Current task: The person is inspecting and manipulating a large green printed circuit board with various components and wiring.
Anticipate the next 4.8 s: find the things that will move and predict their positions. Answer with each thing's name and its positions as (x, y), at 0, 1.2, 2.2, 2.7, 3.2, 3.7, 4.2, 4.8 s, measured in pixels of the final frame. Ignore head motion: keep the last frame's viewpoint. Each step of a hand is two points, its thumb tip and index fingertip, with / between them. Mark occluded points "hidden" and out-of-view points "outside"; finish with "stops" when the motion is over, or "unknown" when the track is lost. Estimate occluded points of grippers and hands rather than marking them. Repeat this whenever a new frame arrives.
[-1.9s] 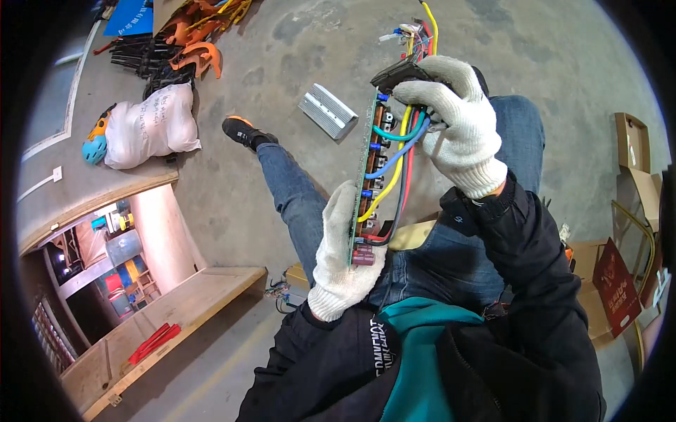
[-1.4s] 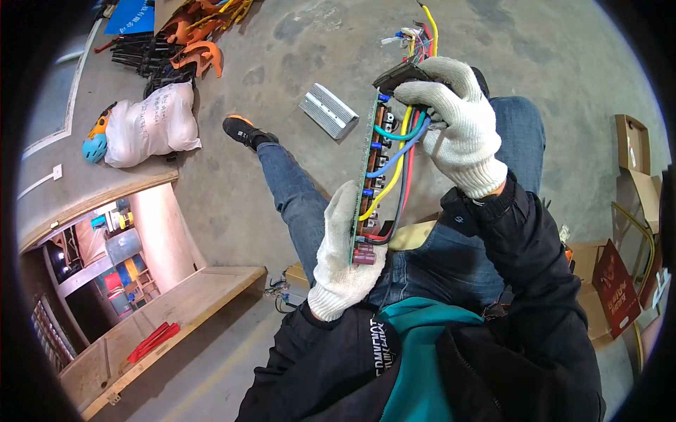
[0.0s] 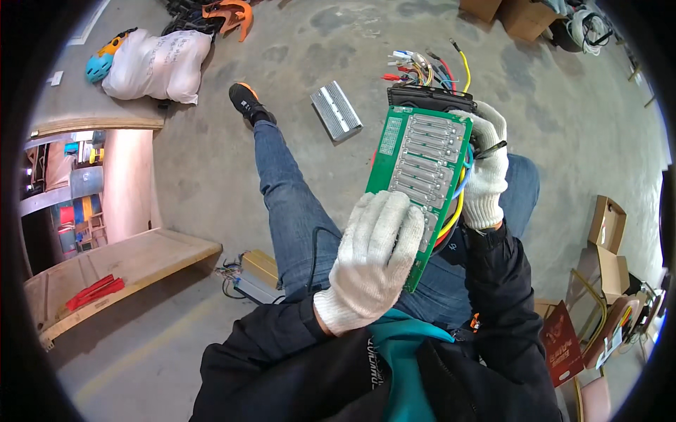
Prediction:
green circuit board with wires: (416, 185) (396, 192) (388, 193) stops
black-shafted screwdriver: (486, 152) (460, 146) (455, 150) stops
left hand: (405, 243)/(418, 209) (374, 254)/(385, 196) (366, 260)/(368, 196) (364, 256)/(365, 192) stops
right hand: (436, 141)/(452, 117) (429, 135)/(439, 122) stops

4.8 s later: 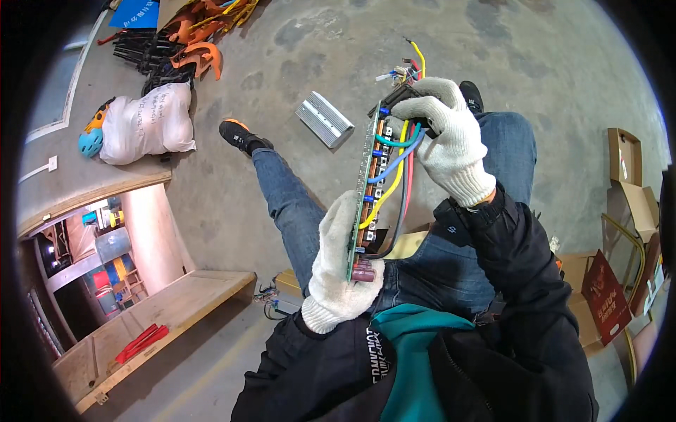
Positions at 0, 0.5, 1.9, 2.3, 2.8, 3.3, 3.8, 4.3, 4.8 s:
green circuit board with wires: (369, 191) (369, 192) (397, 186) (402, 186) (407, 186) (408, 184) (410, 183) (410, 179) (426, 184)
black-shafted screwdriver: (429, 130) (430, 130) (456, 115) (461, 114) (462, 115) (465, 114) (463, 112) (449, 107) hidden
left hand: (366, 258)/(348, 198) (367, 257)/(349, 198) (412, 248)/(413, 206) (416, 243)/(419, 208) (419, 248)/(426, 212) (419, 242)/(428, 208) (424, 243)/(426, 207) (438, 265)/(419, 197) (439, 282)/(412, 207)

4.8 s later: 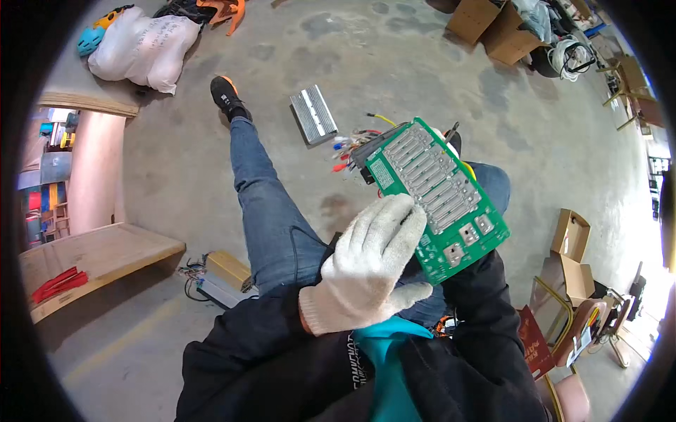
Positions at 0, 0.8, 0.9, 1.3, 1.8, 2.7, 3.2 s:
green circuit board with wires: (435, 198) hidden hidden hidden (466, 192) (465, 191) hidden
left hand: (415, 287)/(426, 212) (402, 280)/(419, 228) (400, 279)/(416, 230) (402, 272)/(411, 228) (398, 271)/(413, 232) stops

